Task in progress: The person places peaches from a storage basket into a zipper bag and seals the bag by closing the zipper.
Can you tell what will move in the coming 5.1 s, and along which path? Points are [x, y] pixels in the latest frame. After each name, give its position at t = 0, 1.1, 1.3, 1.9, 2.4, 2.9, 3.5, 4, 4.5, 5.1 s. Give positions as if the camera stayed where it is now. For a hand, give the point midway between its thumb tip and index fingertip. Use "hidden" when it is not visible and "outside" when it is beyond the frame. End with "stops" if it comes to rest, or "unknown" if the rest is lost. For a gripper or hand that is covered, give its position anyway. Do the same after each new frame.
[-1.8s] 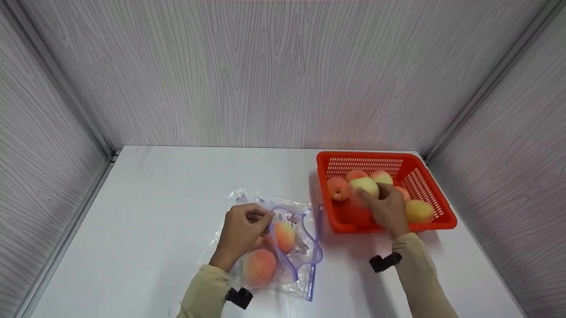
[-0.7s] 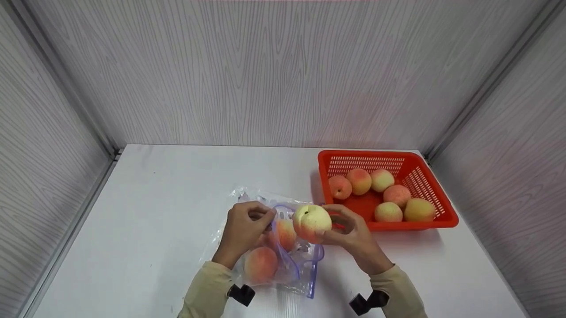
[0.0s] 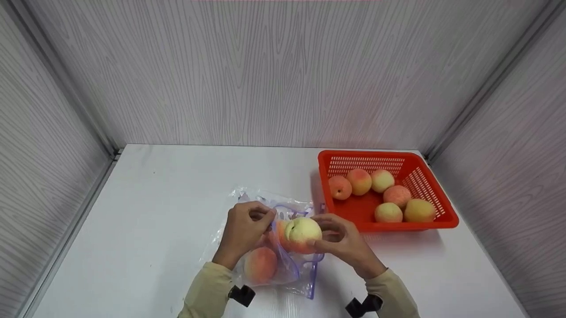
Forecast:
pale yellow peach with pink blush: [303, 235] [291, 259] stops
yellow and orange peach: [388, 213] [388, 213] [388, 213] [381, 211] [379, 211] [379, 208] [378, 189] [357, 203] [325, 221] [310, 233]
right hand: [306, 224] [377, 171] [380, 185] [375, 206] [371, 206] [370, 202] [375, 182] [357, 196] [325, 214] [310, 225]

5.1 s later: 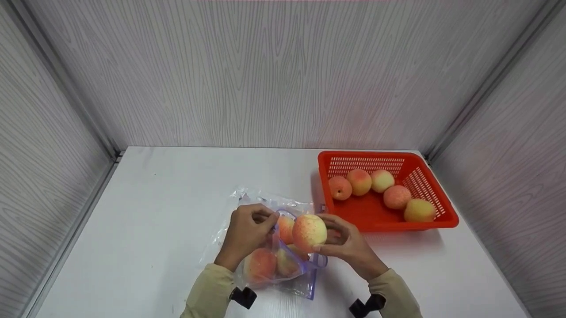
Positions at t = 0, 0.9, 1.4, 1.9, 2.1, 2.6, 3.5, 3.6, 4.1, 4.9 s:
clear zipper bag with purple seal: [278, 248] [277, 247] [278, 246] [278, 247] [276, 246] [269, 236] [280, 240] stops
pale yellow peach with pink blush: [291, 262] [291, 262] [291, 262] [291, 262] [290, 254] [281, 233] [290, 245] stops
yellow and orange peach: [310, 232] [277, 239] [277, 239] [277, 239] [271, 236] [249, 230] [267, 232] stops
left hand: [275, 213] [273, 213] [273, 212] [274, 211] [268, 208] [246, 195] [272, 198] stops
right hand: [310, 225] [321, 226] [341, 215] [311, 241] [310, 237] [309, 210] [345, 195] [353, 183] [341, 176] [335, 193]

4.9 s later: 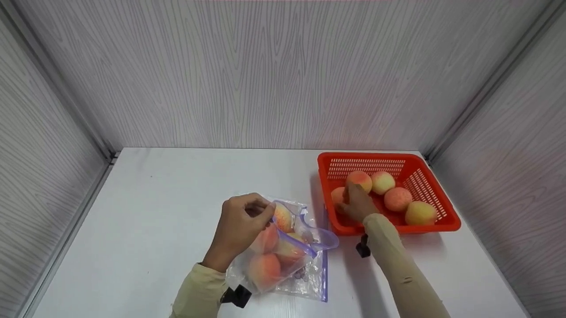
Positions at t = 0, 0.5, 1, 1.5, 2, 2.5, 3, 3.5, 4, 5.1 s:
pink and yellow peach: [341, 199] [342, 202] [352, 191] [337, 202] [315, 221] [314, 225] [307, 228] [300, 233] [290, 255] [290, 255]
right hand: [335, 195] [336, 197] [349, 183] [339, 196] [319, 213] [318, 218] [318, 217] [315, 223] [329, 212] [295, 256]

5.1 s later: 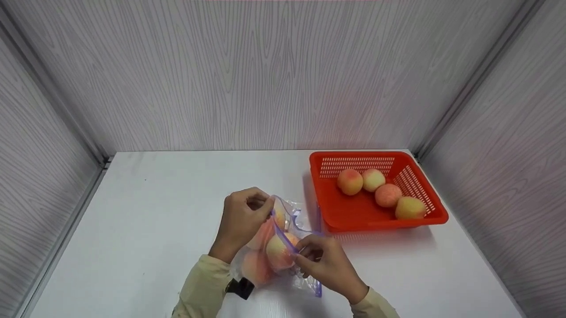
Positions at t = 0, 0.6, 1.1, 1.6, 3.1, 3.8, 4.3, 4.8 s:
clear zipper bag with purple seal: [271, 244] [264, 234] [252, 220] [259, 223] [289, 225] [285, 232] [286, 244] [289, 246]
pink and yellow peach: [282, 251] [267, 244] [252, 235] [266, 235] [311, 240] [318, 235] [317, 243] [319, 244]
left hand: [271, 197] [251, 182] [227, 163] [219, 172] [233, 180] [219, 199] [225, 210] [228, 214]
right hand: [288, 252] [285, 232] [276, 207] [281, 195] [317, 186] [345, 191] [351, 199] [352, 203]

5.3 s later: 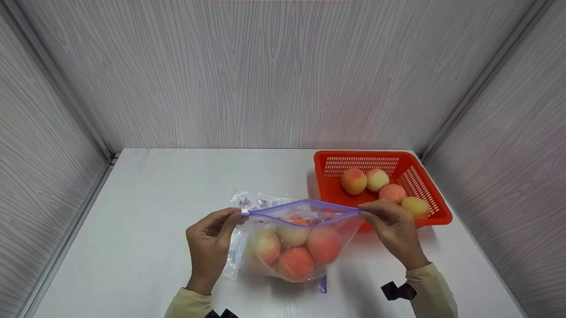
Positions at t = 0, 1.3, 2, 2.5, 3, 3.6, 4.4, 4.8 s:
right hand: [356, 208] [244, 206] [252, 203] [258, 202] [265, 202] [276, 201] [305, 198] [314, 198]

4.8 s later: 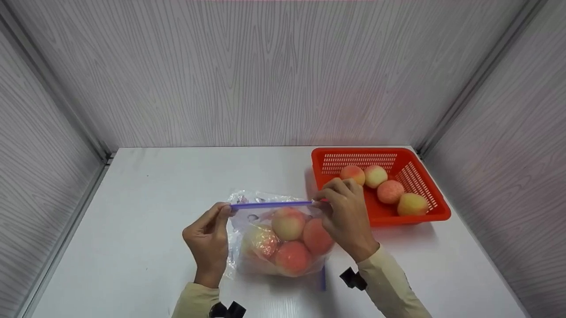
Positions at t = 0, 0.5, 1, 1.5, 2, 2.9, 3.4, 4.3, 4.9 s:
clear zipper bag with purple seal: [288, 238] [288, 238] [288, 237] [287, 237] [286, 237] [286, 236] [287, 238] [284, 236] [274, 233]
pink and yellow peach: [318, 236] [318, 236] [318, 236] [318, 236] [318, 236] [318, 236] [318, 236] [315, 234] [301, 237]
left hand: [225, 201] [224, 201] [223, 200] [221, 200] [219, 201] [218, 202] [224, 201] [220, 199] [200, 195]
right hand: [312, 196] [321, 195] [331, 195] [342, 195] [348, 195] [347, 194] [338, 190] [309, 196] [296, 191]

